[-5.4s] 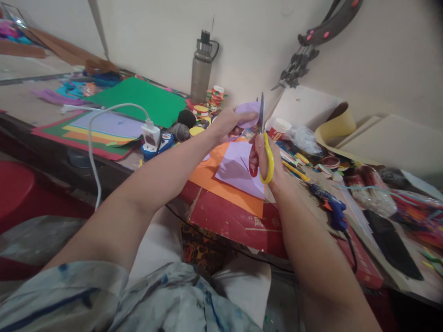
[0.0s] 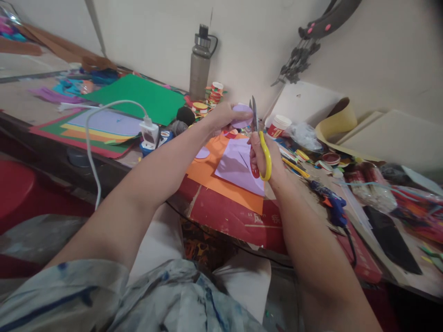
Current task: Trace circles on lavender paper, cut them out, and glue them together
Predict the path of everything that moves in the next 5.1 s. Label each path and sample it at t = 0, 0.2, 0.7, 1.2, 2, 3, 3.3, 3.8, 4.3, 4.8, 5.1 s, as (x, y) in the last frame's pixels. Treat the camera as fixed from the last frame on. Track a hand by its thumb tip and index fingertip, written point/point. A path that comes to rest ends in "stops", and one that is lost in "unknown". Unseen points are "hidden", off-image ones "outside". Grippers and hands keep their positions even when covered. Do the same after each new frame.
yellow and red scissors: (259, 141) (259, 141) (264, 152) (263, 152) stops
large lavender paper circle: (242, 115) (241, 114) (241, 100) (230, 91) (214, 78) (191, 51) (194, 52) (218, 68) (243, 106) stops
lavender paper offcut: (239, 140) (234, 148) stops
white cup ring with orange base: (198, 130) (198, 130) (198, 130) (198, 130) (198, 130) (200, 132) (201, 132) (233, 142) (241, 139) (261, 118) (264, 118)
red cup piece with yellow top: (198, 127) (198, 127) (198, 127) (198, 127) (198, 127) hidden hidden (236, 142) (245, 142) hidden hidden
left hand: (257, 113)/(247, 115) (252, 108)/(245, 112) (244, 97)/(239, 100) unknown
right hand: (249, 129)/(247, 145) (249, 130)/(249, 145) (253, 152)/(262, 153) (260, 157)/(263, 152) (236, 153)/(237, 150) unknown

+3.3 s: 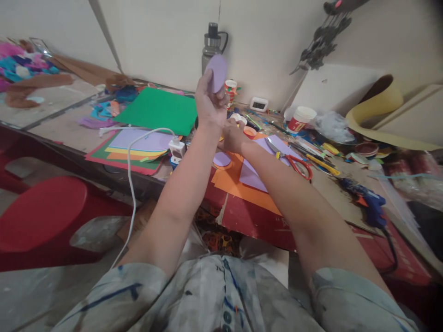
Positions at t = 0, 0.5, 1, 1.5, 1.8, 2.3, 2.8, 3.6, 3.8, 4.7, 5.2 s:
large lavender paper circle: (216, 73) (241, 84) (267, 115) (269, 111) (270, 115) (270, 168) stops
white cup ring with orange base: (221, 140) (257, 150) (263, 149) (281, 135) (283, 135) (296, 130) (294, 123) (290, 128) (295, 128) (285, 136) (280, 139)
red cup piece with yellow top: hidden (259, 148) (267, 148) hidden hidden hidden hidden (279, 128) (276, 124) (256, 147) (270, 154)
left hand: (208, 69)/(214, 72) (234, 75)/(234, 84) (262, 108)/(257, 114) (263, 103)/(259, 111) (264, 108)/(262, 110) (273, 151)/(271, 150) (297, 127)/(296, 120) (286, 147)/(285, 117) (281, 142)/(280, 114) (250, 154)/(244, 144) (283, 128)/(273, 132)
right hand: (216, 142)/(216, 133) (251, 158)/(251, 137) (254, 158)/(263, 141) (288, 133)/(281, 133) (289, 131)/(281, 132) (316, 115)/(284, 129) (309, 119)/(298, 116) (288, 131)/(288, 120) (297, 125)/(291, 125) unknown

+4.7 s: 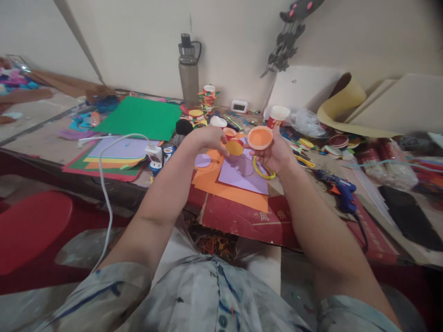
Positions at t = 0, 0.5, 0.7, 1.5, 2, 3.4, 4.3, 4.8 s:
large lavender paper circle: (244, 167) (244, 167) (244, 167) (243, 168) (254, 134) hidden hidden hidden
white cup ring with orange base: (256, 135) (252, 138) (237, 131) (236, 128) (244, 139) (259, 135) (255, 126) (252, 125)
red cup piece with yellow top: (235, 148) (245, 152) stops
left hand: (229, 155)/(224, 145) (255, 128)/(247, 132) (240, 122)/(235, 124) (237, 106)/(242, 118) (252, 112)/(254, 125) (269, 138)/(272, 127) (263, 134)/(264, 117) (266, 126)/(262, 122)

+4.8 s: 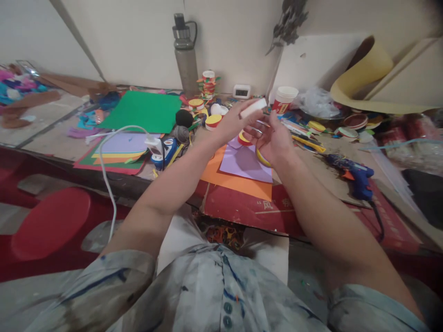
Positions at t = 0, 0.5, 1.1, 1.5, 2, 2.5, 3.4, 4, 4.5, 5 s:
white cup ring with orange base: (253, 109) (262, 113) (259, 118) (259, 115) (251, 112) (255, 113) (262, 106) (264, 116) (250, 108) (259, 103)
left hand: (267, 108)/(264, 105) (272, 115)/(269, 107) (270, 137)/(266, 104) (273, 131)/(265, 107) (246, 84)/(254, 109) (252, 97)/(256, 107) (276, 133)/(271, 109) (277, 143)/(273, 118) (238, 83)/(251, 108) (254, 109)/(259, 96)
right hand: (269, 101)/(254, 118) (267, 105)/(263, 109) (291, 99)/(262, 113) (277, 101)/(254, 116) (254, 116)/(258, 112) (252, 122)/(258, 102) (294, 98)/(264, 114) (286, 97)/(259, 108) (260, 110)/(263, 115) (251, 116)/(258, 100)

